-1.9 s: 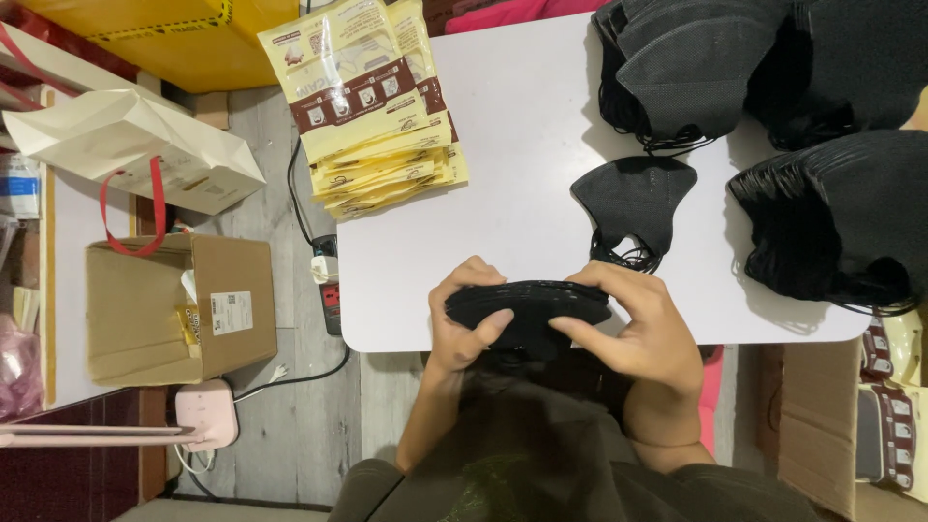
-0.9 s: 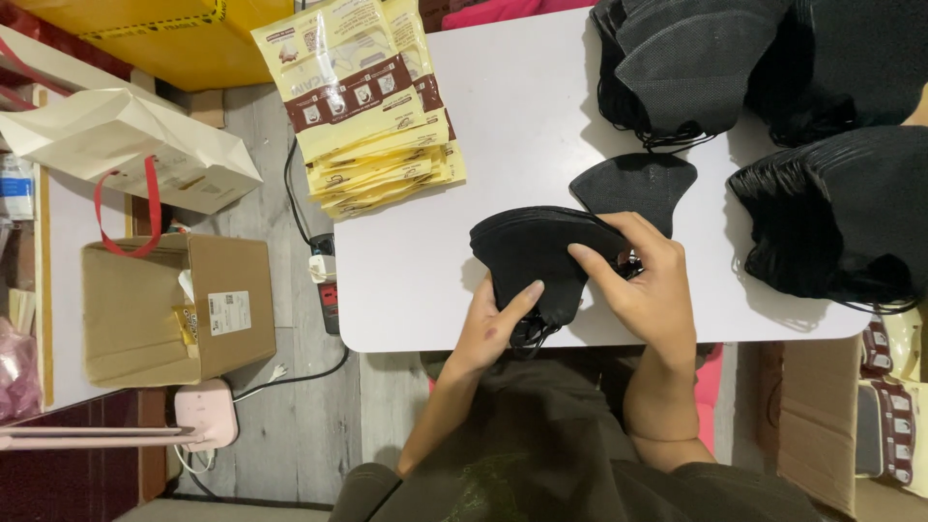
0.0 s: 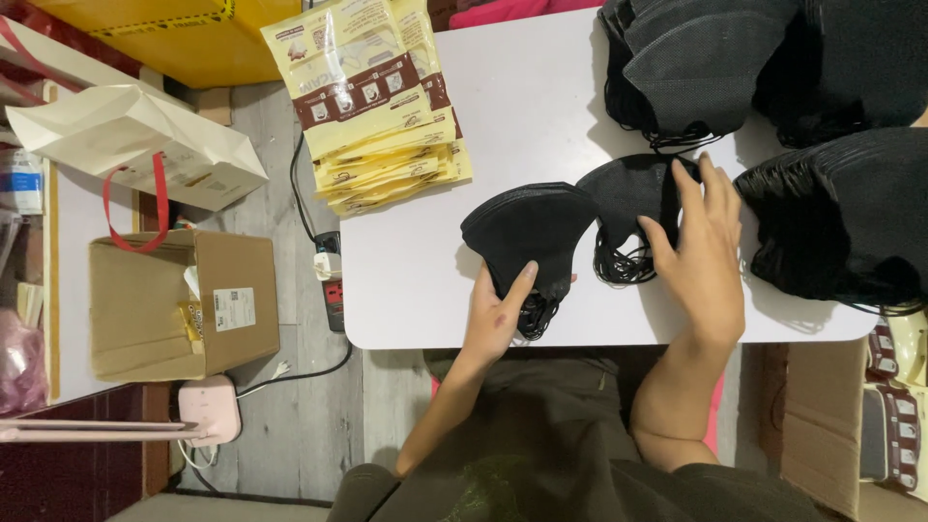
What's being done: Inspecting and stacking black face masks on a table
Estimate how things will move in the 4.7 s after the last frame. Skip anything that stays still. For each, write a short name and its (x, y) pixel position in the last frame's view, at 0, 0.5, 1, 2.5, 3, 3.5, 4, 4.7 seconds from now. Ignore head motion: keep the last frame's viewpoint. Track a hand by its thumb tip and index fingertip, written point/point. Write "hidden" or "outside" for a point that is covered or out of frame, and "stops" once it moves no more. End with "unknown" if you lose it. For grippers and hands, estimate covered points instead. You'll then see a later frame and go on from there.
stack of black face masks: (529, 239) (524, 237) (524, 237) (520, 236) (529, 233) (536, 244) (539, 246) (545, 255)
single black face mask: (635, 194) (634, 195) (634, 196) (681, 248) (570, 352) (540, 253) (541, 253) hidden
left hand: (558, 266)/(540, 233) (550, 266)/(536, 232) (547, 267)/(537, 239) (525, 264)/(524, 242) (530, 262)/(524, 236) (537, 285)/(526, 257) (544, 288)/(534, 257) (538, 294)/(532, 259)
right hand: (642, 221)/(676, 164) (641, 219)/(672, 162) (641, 221)/(668, 164) (753, 253)/(746, 252) (624, 324)/(613, 318) (578, 234)/(603, 239) (583, 223)/(617, 225) (590, 231)/(631, 177)

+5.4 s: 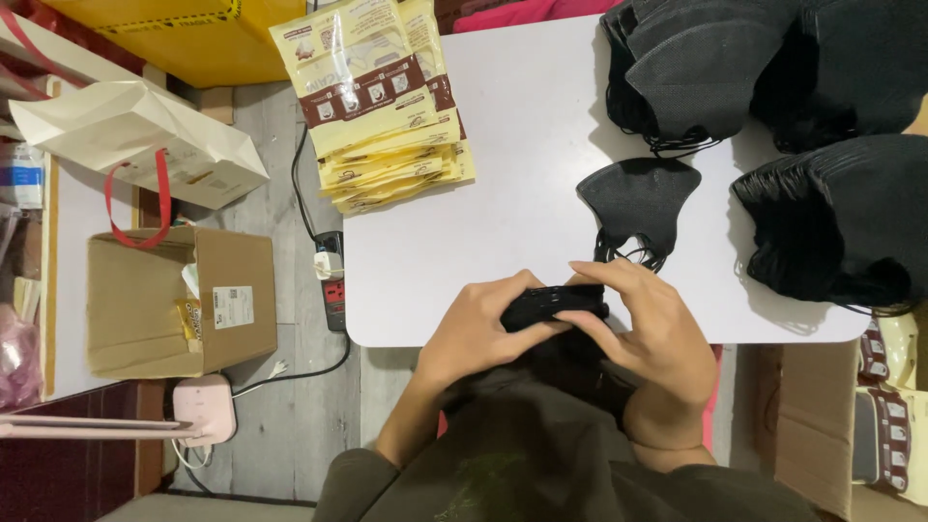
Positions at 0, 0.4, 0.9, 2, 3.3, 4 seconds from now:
stack of black face masks: (551, 307) (533, 273) (532, 271) (531, 277) (561, 291) (568, 273)
left hand: (560, 328)/(545, 301) (550, 287)/(534, 260) (533, 293)/(531, 258) (541, 293)/(540, 263) (557, 308)/(550, 272) (564, 302)/(574, 278)
right hand: (566, 311)/(573, 262) (544, 299)/(543, 227) (517, 297)/(542, 203) (528, 303)/(538, 247) (593, 285)/(588, 265) (603, 257)/(602, 234)

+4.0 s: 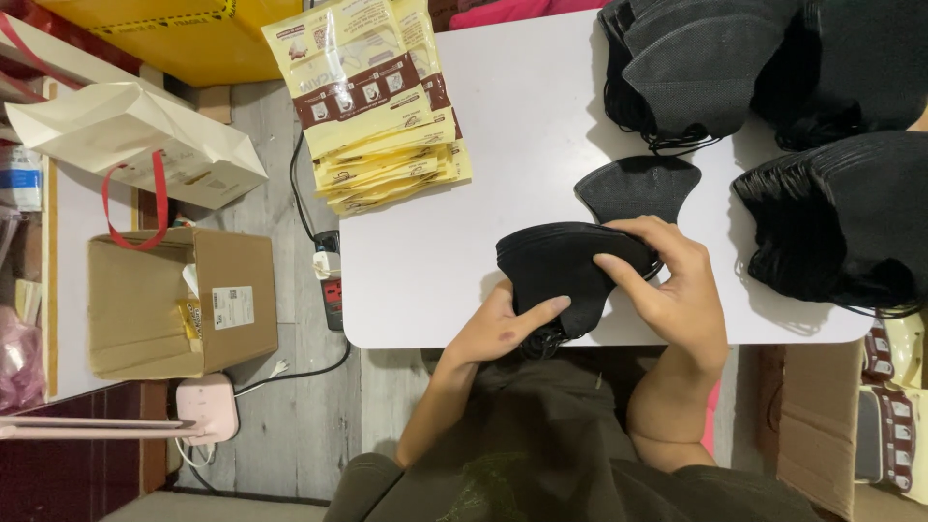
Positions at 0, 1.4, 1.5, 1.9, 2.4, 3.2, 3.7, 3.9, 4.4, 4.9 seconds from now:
stack of black face masks: (566, 270) (540, 252) stops
left hand: (561, 299)/(572, 275) (553, 280)/(554, 269) (556, 279)/(554, 265) (552, 277)/(549, 262) (550, 276)/(547, 265) (561, 280)/(557, 258) stops
right hand: (600, 254)/(599, 230) (638, 206)/(649, 191) (645, 200)/(653, 188) (640, 200)/(653, 183) (639, 210)/(671, 159) (638, 218)/(674, 158) stops

